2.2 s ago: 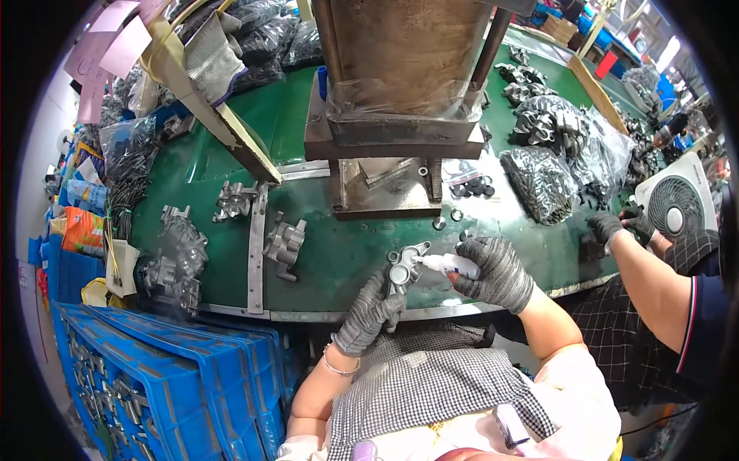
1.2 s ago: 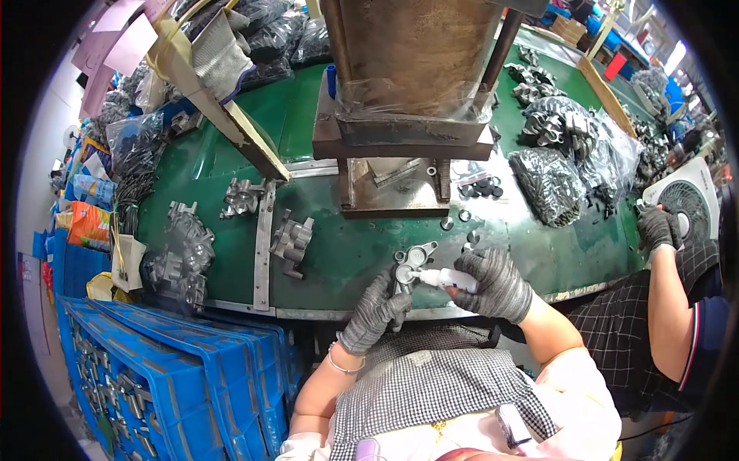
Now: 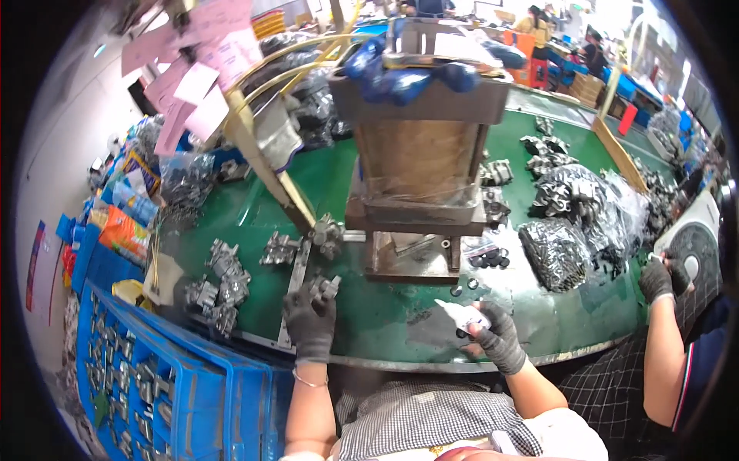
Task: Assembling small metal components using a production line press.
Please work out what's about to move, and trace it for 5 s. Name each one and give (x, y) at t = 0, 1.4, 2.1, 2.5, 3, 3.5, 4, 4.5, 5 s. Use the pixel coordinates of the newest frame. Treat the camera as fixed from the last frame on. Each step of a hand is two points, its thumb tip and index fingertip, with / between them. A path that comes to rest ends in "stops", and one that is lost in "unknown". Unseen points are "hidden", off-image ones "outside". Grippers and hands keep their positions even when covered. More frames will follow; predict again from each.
white glue bottle: (465, 316) (452, 336) (455, 321) (462, 315) (466, 309) (454, 316) (457, 317) (468, 333) (461, 343)
grey metal casting: (321, 293) (415, 332) (410, 330) (329, 275) (345, 265) stops
grey metal casting: (281, 249) (281, 249) (281, 249) (281, 249) (284, 245) (269, 243) (313, 306) (417, 339) (419, 341)
left hand: (330, 297)/(306, 281) (416, 345)/(417, 333) (407, 343)/(409, 329) (325, 283)/(332, 291) (305, 248)/(297, 246) (284, 249)/(269, 241) (301, 308)/(313, 291) (420, 353)/(423, 357) (424, 358)/(424, 350)
right hand: (470, 329)/(472, 306) (453, 342)/(457, 324) (454, 329)/(460, 313) (462, 322)/(467, 305) (466, 316)/(468, 303) (457, 324)/(459, 305) (459, 324)/(459, 306) (466, 340)/(469, 325) (457, 350)/(464, 334)

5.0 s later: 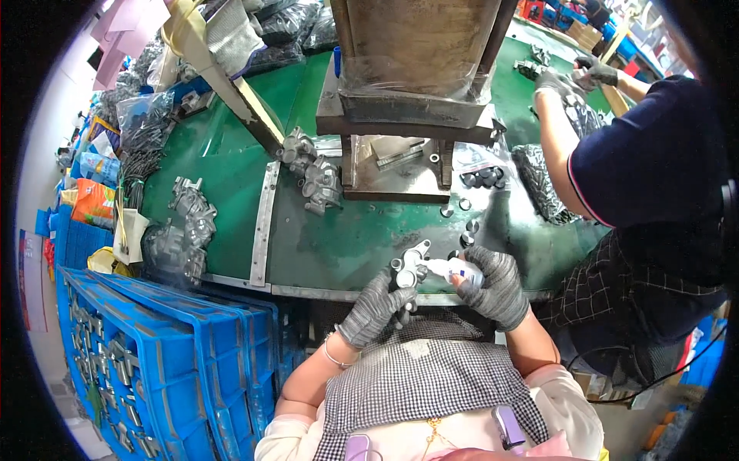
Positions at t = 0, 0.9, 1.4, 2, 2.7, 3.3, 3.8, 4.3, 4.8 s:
white glue bottle: (457, 272) (466, 253) (461, 252) (452, 247) (444, 251) (446, 256) (452, 254) (466, 253) (457, 259)
grey metal casting: (409, 269) (348, 267) (275, 187) stops
grey metal casting: (192, 264) (192, 264) (192, 264) (192, 264) (192, 264) (196, 248) (266, 248) (289, 260) (289, 260)
grey metal casting: (200, 226) (200, 226) (200, 226) (200, 226) (185, 225) (205, 240) (289, 250) (339, 259) (336, 264)
left hand: (414, 288)/(413, 278) (343, 277)/(350, 270) (267, 195)/(275, 205) (229, 202)/(230, 208) (208, 191)/(187, 189) (213, 231)/(204, 231) (315, 270)/(302, 249) (361, 281)/(337, 253) (390, 301)/(367, 273)
right hand: (453, 280)/(460, 261) (465, 264)/(472, 245) (460, 262)/(467, 239) (456, 259)/(458, 233) (449, 263)/(449, 238) (449, 267)/(449, 243) (455, 269)/(452, 242) (469, 264)/(468, 240) (461, 271)/(459, 244)

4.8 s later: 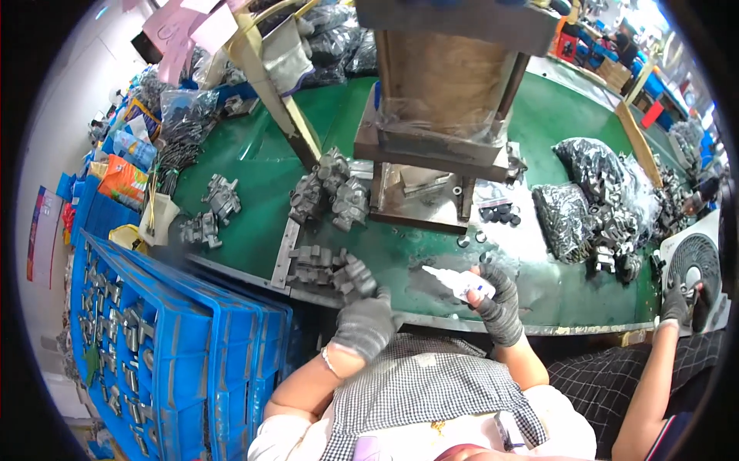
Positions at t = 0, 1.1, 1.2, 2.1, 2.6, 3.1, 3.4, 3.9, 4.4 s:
white glue bottle: (465, 285) (461, 285) (458, 287) (462, 294) (483, 276) (481, 276) (477, 276) (459, 290) (446, 299)
grey metal casting: (312, 265) (362, 281) (388, 284) (411, 288) (318, 243) (318, 234) stops
grey metal casting: (353, 278) (361, 253) (361, 253) (361, 253) (361, 253) (361, 253) (365, 253) (406, 278) (405, 277)
left hand: (399, 319)/(381, 291) (344, 307)/(349, 314) (376, 308)/(378, 315) (394, 306)/(394, 315) (301, 255)/(313, 269) (302, 262)/(298, 259) (374, 276)/(358, 256) (406, 292)/(408, 278) (408, 295)/(409, 284)
right hand: (467, 296)/(468, 272) (463, 293)/(465, 272) (456, 298)/(461, 275) (458, 301)/(466, 282) (485, 285)/(492, 265) (480, 285)/(488, 264) (478, 287)/(484, 264) (451, 297)/(461, 277) (441, 306)/(448, 288)

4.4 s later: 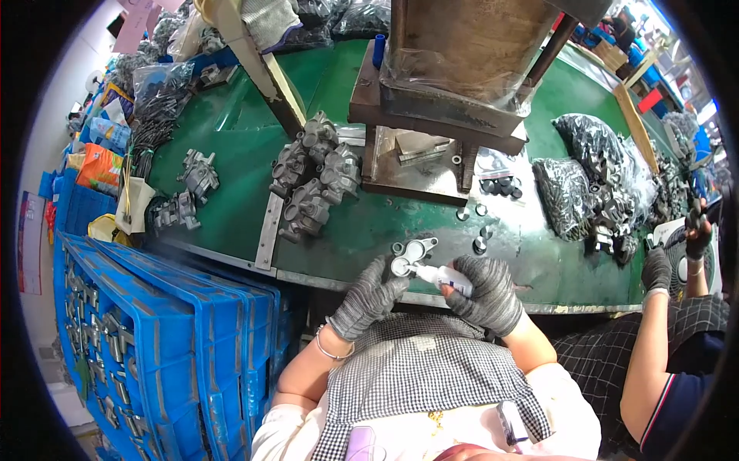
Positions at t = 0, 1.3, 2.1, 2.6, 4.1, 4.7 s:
white glue bottle: (448, 279) (236, 238) (229, 238) stops
grey metal casting: (409, 258) (386, 275) (425, 241) (428, 236) (412, 252) (425, 244)
small black round cap: (480, 210) hidden hidden (478, 216) (414, 248) (416, 250)
left hand: (408, 275)/(407, 261) (410, 283)/(403, 260) (414, 258)/(413, 242) (409, 257)/(411, 240) (411, 269)/(412, 238) (412, 265)/(415, 241)
right hand: (445, 287)/(452, 268) (235, 232)/(231, 211) (484, 218)/(487, 209) (478, 222)/(485, 212) (424, 263)/(420, 245) (465, 223)/(477, 214)

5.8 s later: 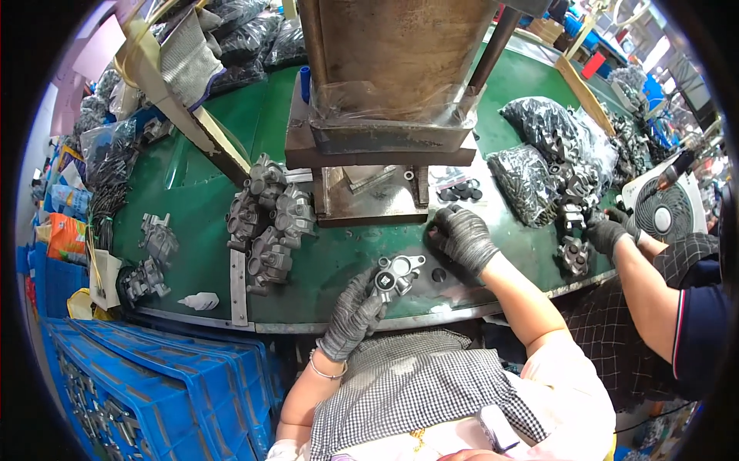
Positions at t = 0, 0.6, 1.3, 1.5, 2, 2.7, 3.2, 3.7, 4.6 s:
grey metal casting: (395, 275) (392, 276) (389, 278) (388, 278) (389, 279) (360, 208) (364, 190) (366, 187) (375, 185)
small black round cap: (385, 280) (385, 280) (386, 281) (386, 280) (386, 282) (350, 210) hidden hidden hidden
small black round cap: (433, 230) (411, 261) (401, 265) (402, 265) (402, 266) (368, 194) hidden hidden hidden
left hand: (381, 292)/(382, 271) (381, 292)/(382, 268) (387, 295)/(388, 269) (386, 292)/(384, 264) (384, 295)/(383, 265) (354, 225)/(355, 216) (343, 185)/(343, 185) (342, 178)/(345, 187) (359, 165)/(363, 166)
right hand: (435, 234)/(441, 222) (417, 268)/(414, 247) (412, 271)/(406, 255) (411, 270)/(405, 253) (410, 270)/(406, 254) (430, 293)/(429, 282) (429, 304)/(426, 294) stops

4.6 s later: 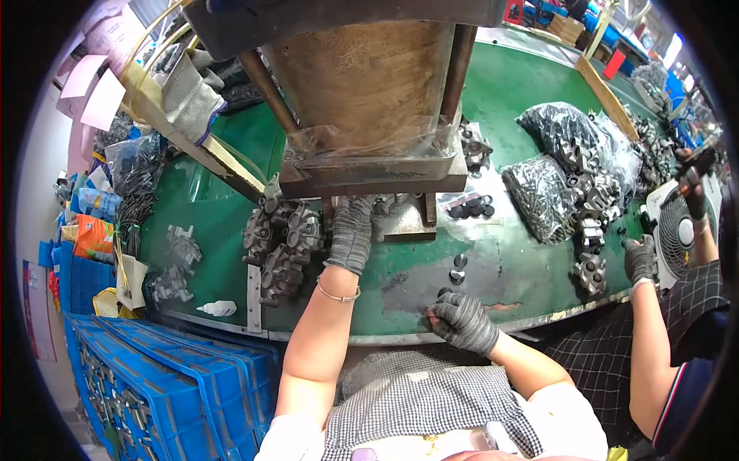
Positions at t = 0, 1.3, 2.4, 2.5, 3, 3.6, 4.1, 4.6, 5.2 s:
grey metal casting: (282, 273) (282, 273) (308, 308) (335, 310) (392, 295) (393, 295) (412, 292) stops
grey metal casting: (381, 205) (472, 296) (501, 144) stops
small black round cap: (445, 294) hidden hidden hidden (443, 292) (445, 293) (454, 266) (501, 301) (496, 300)
left hand: (366, 185)/(371, 185) (436, 357)/(449, 331) (300, 326)/(309, 340) (325, 329)/(330, 344) (382, 317)/(379, 331) (382, 316)/(382, 326) (394, 313)/(393, 319) (386, 311)/(383, 325) (387, 313)/(380, 326)
right hand: (435, 319)/(433, 311) (490, 291)/(462, 234) (452, 301)/(443, 291) (452, 301)/(444, 292) (456, 292)/(453, 281) (448, 301)/(450, 284) (452, 274)/(450, 257) (502, 307)/(506, 296) (495, 308)/(503, 292)

